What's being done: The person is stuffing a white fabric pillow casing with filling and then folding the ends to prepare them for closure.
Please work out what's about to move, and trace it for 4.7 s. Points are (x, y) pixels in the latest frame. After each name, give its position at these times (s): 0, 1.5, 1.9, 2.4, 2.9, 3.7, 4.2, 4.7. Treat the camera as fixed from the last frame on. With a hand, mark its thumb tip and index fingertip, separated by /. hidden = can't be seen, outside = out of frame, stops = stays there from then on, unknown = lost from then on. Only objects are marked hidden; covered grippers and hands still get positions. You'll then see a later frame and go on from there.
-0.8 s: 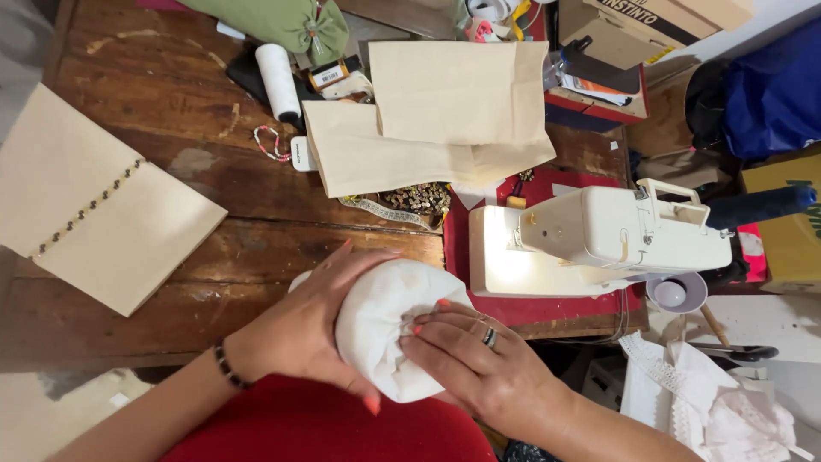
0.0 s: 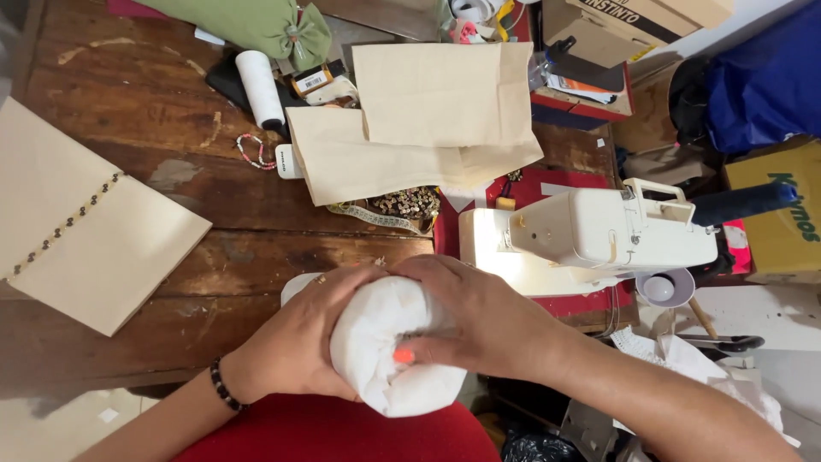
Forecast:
white stuffed fabric pillow: (385, 339) (256, 323) (263, 310) (273, 304) (272, 299) (275, 288) (279, 275) (342, 300)
left hand: (377, 405)/(383, 270) (187, 325)/(166, 304) (152, 314)/(153, 311) (189, 348)/(178, 306) (167, 344)/(157, 306) (170, 325)/(160, 305) (193, 305)/(187, 296) (242, 280)/(256, 260)
right hand: (402, 358)/(396, 271) (327, 339)/(347, 296) (353, 329)/(357, 296) (357, 328)/(357, 307) (376, 309)/(374, 287) (388, 295)/(384, 284) (361, 321)/(366, 282) (452, 375)/(441, 332)

